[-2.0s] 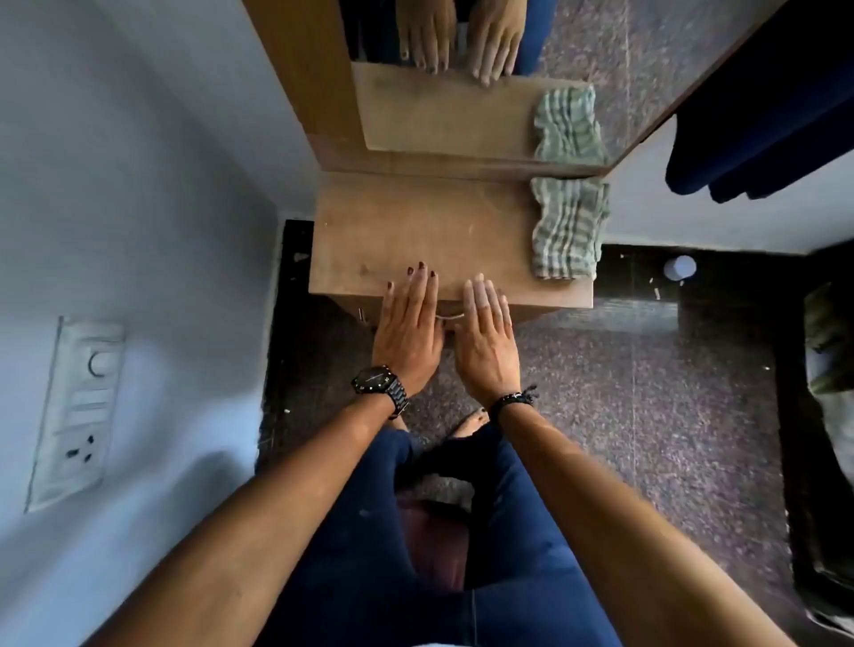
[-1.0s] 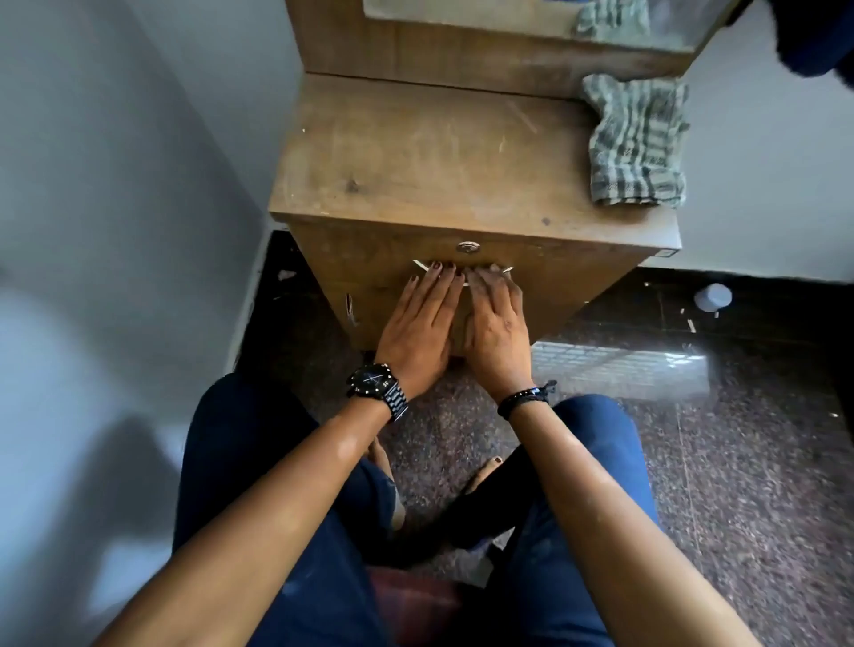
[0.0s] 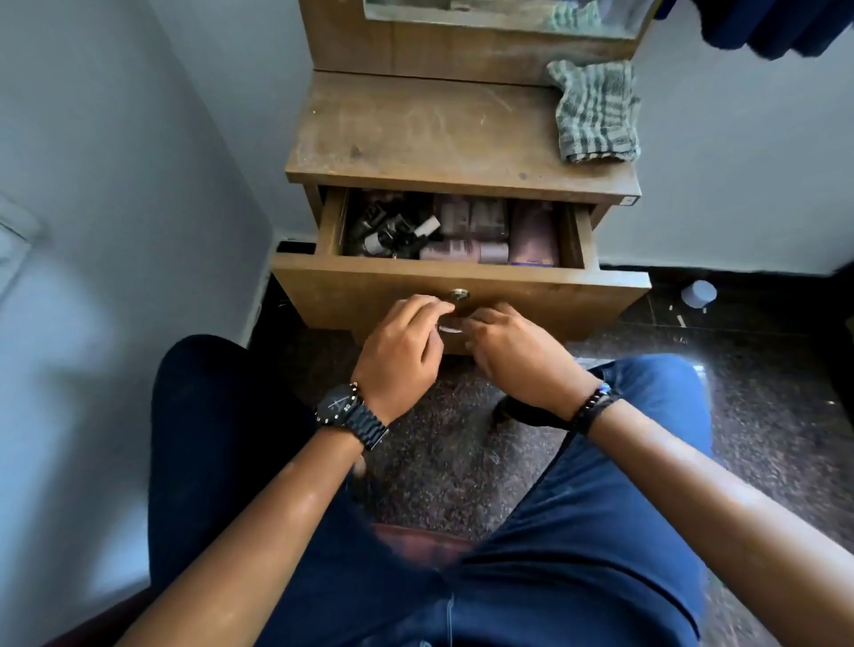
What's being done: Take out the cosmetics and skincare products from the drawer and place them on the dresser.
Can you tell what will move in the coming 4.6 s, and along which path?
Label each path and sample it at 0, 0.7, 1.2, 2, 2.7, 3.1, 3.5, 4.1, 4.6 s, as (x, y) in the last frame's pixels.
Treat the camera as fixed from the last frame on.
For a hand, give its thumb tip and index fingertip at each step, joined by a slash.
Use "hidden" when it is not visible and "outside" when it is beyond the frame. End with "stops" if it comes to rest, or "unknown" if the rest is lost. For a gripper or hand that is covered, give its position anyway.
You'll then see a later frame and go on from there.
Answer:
wooden dresser drawer: (458, 273) (454, 296) (457, 334) stops
small nude nail polish with black cap: hidden hidden hidden (393, 293) (387, 274) (369, 155) (366, 81) (376, 58) (373, 59)
dark nail polish with white cap: (419, 233) (419, 233) (419, 233) (414, 322) (414, 296) (434, 160) (416, 81) (393, 55) (390, 49)
left hand: (432, 323)/(447, 302) (419, 270)/(411, 252) (422, 347)/(416, 316) (385, 291)/(397, 277) (389, 269)/(392, 254) (367, 132)/(367, 108) (362, 57)/(361, 29) (372, 49)/(361, 16) (368, 51)/outside
right hand: (470, 336)/(460, 335) (491, 287)/(483, 286) (480, 363)/(474, 348) (428, 320)/(419, 307) (431, 270)/(421, 270) (452, 132)/(447, 121) (424, 42)/(422, 39) (393, 30)/(392, 18) (400, 45)/(401, 21)

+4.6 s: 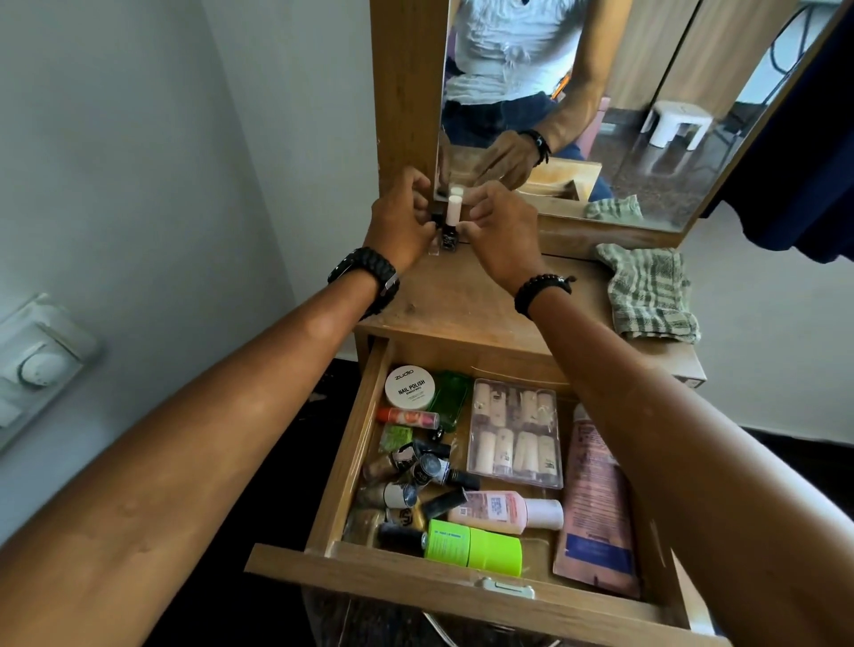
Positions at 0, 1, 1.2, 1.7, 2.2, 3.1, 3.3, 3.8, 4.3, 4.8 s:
pink lip balm tube with red cap: (408, 418) (408, 418) (417, 419) (444, 408) (467, 316) (452, 228) stops
mauve nail polish with patterned black cap: (391, 463) hidden hidden (406, 450) (403, 314) (427, 234) (427, 232) (425, 240) stops
green bottle with black cap: (450, 399) (450, 399) (450, 399) (450, 399) (450, 399) (450, 399) (450, 399) (450, 399) (446, 416) (443, 420)
left hand: (433, 224)/(427, 186) (395, 436)/(404, 391) (402, 458)/(386, 427) (408, 468)/(398, 452) (415, 332)/(395, 311) (428, 245)/(418, 232) (433, 247)/(413, 222) (415, 300)/(399, 276) (427, 421)/(433, 400) (415, 431)/(425, 379)
right hand: (463, 222)/(466, 205) (432, 435)/(425, 413) (438, 428)/(432, 419) (471, 393)/(465, 395) (501, 296)/(501, 284) (458, 213)/(460, 205) (452, 216)/(455, 200) (461, 278)/(460, 268) (462, 409)/(440, 405) (453, 426)/(427, 403)

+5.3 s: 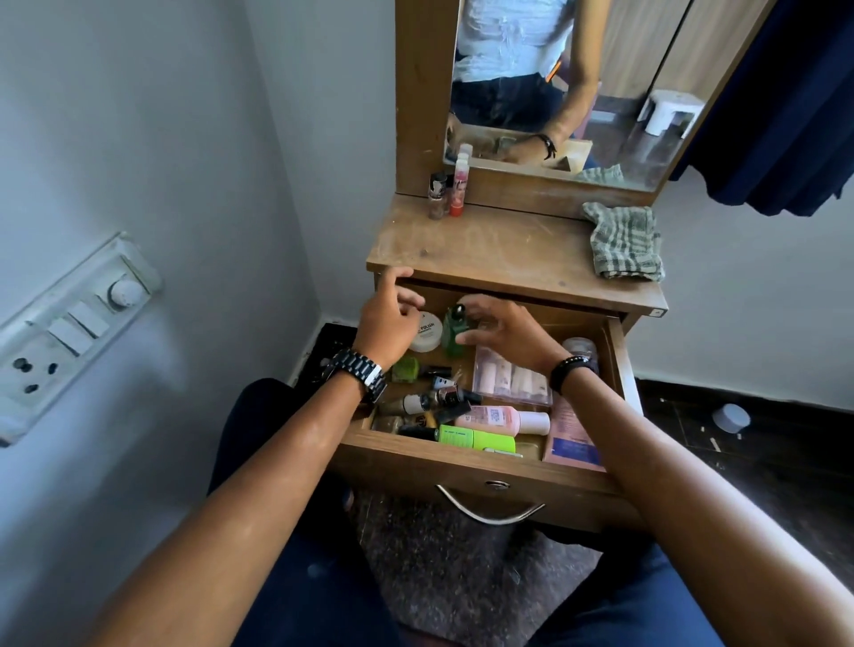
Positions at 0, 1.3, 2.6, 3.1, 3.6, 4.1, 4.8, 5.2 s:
green bottle with black cap: (456, 331) (461, 198) stops
round white jar: (426, 331) (426, 331) (430, 312) (440, 244) (426, 228) stops
lime green nail polish with black cap: (414, 370) (414, 370) (414, 370) (414, 370) (414, 370) (414, 370) (423, 361) (423, 314)
pale blue nail polish with black cap: (448, 386) (448, 386) (448, 386) (448, 386) (448, 386) (448, 386) (447, 384) (458, 359)
left hand: (414, 307)/(410, 271) (417, 306)/(405, 254) (394, 289)/(391, 276) (409, 249)/(413, 237) (407, 247)/(405, 226) (423, 356)/(419, 339) (419, 376)/(411, 352) (428, 333)/(412, 309)
right hand: (461, 337)/(455, 307) (455, 224)/(485, 193) (427, 323)/(440, 306) (438, 262)/(450, 247) (443, 246)/(440, 229) (459, 355)/(449, 359) (465, 396)/(473, 395) (468, 349)/(469, 352)

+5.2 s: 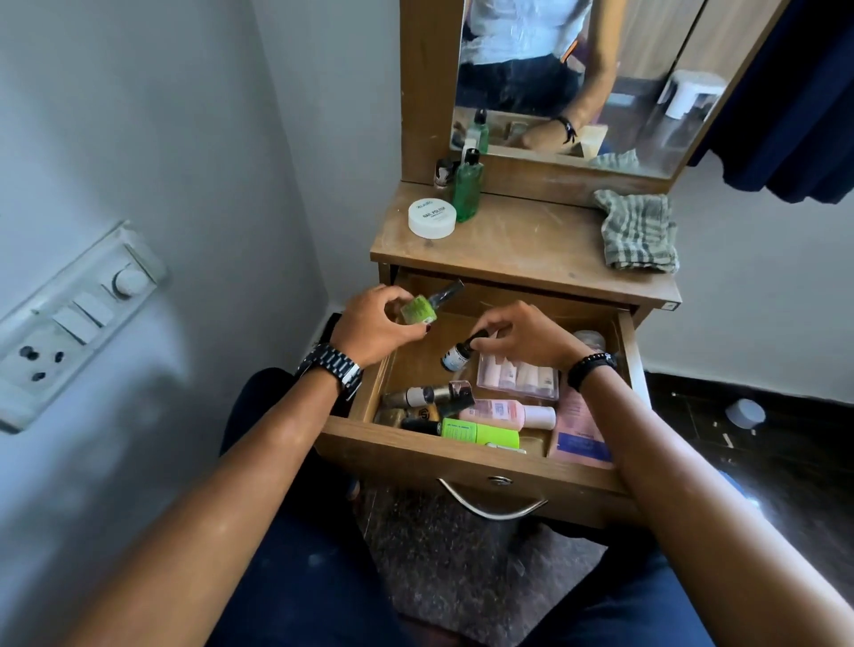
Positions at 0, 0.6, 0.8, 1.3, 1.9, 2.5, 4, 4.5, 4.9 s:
lime green nail polish with black cap: (427, 306) (402, 216) (409, 214) stops
pale blue nail polish with black cap: (462, 352) (458, 233) (449, 228) stops
silver nail polish with white patterned cap: (408, 398) (408, 398) (408, 398) (408, 398) (424, 395) (429, 365) (416, 239) (432, 227) (431, 222)
orange nail polish with black cap: (447, 407) (447, 407) (447, 407) (447, 407) (453, 403) (450, 383) (472, 207) stops
left hand: (431, 325)/(415, 300) (419, 236)/(401, 219) (421, 236)/(403, 212) (417, 260)/(395, 230) (424, 403)/(442, 376) (437, 366)/(445, 344) (419, 241)/(399, 217) (434, 237)/(422, 203) (435, 240)/(420, 199)
right hand: (473, 342)/(473, 345) (464, 215)/(468, 219) (455, 210)/(459, 216) (462, 234)/(464, 219) (453, 413)/(453, 399) (459, 366)/(452, 363) (490, 227)/(484, 219) (498, 255)/(494, 251) (496, 256)/(493, 250)

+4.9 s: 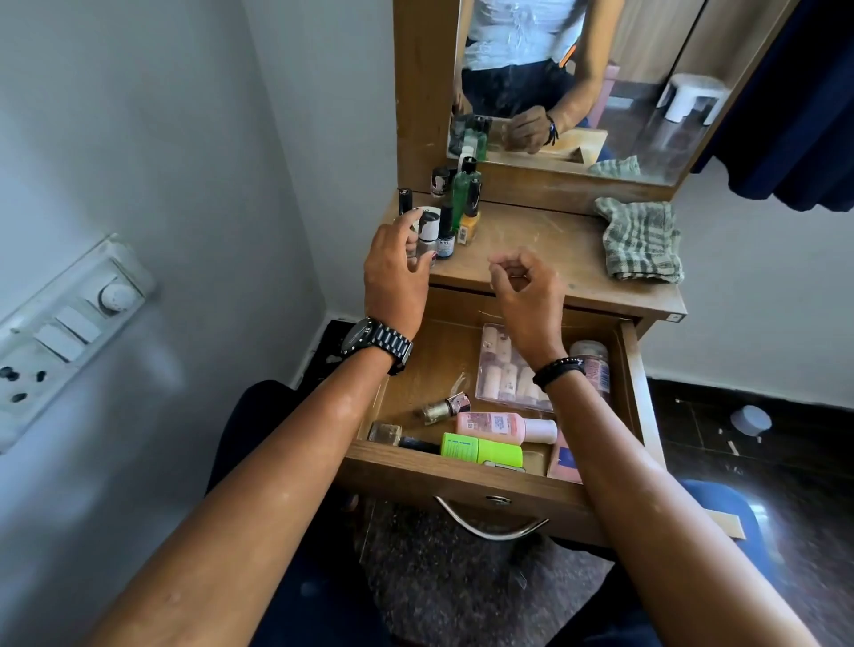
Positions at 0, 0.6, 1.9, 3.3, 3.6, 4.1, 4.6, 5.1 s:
gold nail polish with patterned cap: (444, 408) (444, 408) (417, 325) (410, 303) (447, 257) (463, 244) stops
beige nail polish with long black cap: (399, 438) (399, 438) (400, 432) (474, 234) stops
left hand: (431, 250)/(415, 208) (436, 366)/(441, 360) (427, 342)/(422, 318) (425, 319)/(404, 294) (455, 272)/(433, 243) (466, 257)/(452, 236) (460, 263)/(442, 233) (473, 298)/(454, 278)
right hand: (495, 266)/(491, 260) (461, 389)/(449, 387) (421, 432)/(425, 421) (475, 218)/(489, 209) (504, 272)/(511, 261) (503, 285)/(503, 279) (502, 289)/(500, 282) (492, 299)/(493, 291)

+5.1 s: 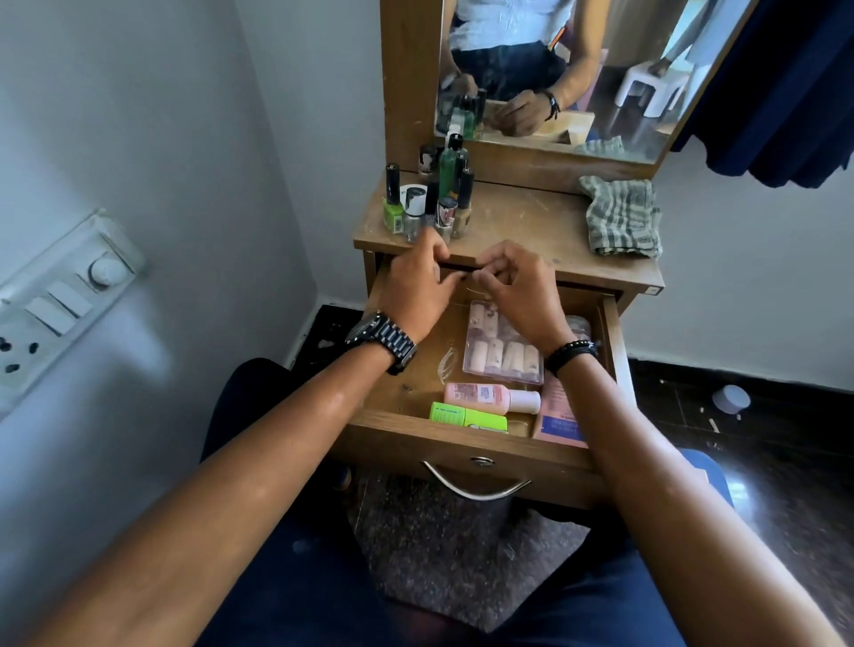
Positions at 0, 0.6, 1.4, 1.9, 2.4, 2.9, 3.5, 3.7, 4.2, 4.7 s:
clear plastic box of false nails: (503, 344) (502, 342) (490, 331) (531, 317) (546, 255) (540, 225) (541, 207) stops
left hand: (459, 272)/(440, 251) (466, 353)/(464, 366) (454, 325)/(448, 341) (483, 299)/(475, 325) (493, 271)/(497, 267) (509, 264)/(505, 228) (496, 282)/(502, 226) (501, 278)/(504, 227) (483, 337)/(498, 329) (473, 397)/(482, 372)
right hand: (477, 272)/(478, 264) (509, 383)/(515, 328) (503, 339)/(508, 331) (557, 316)/(562, 303) (568, 277)/(584, 267) (557, 251)/(566, 248) (569, 240)/(566, 231) (575, 236)/(569, 224) (524, 356)/(514, 355) (501, 406)/(499, 380)

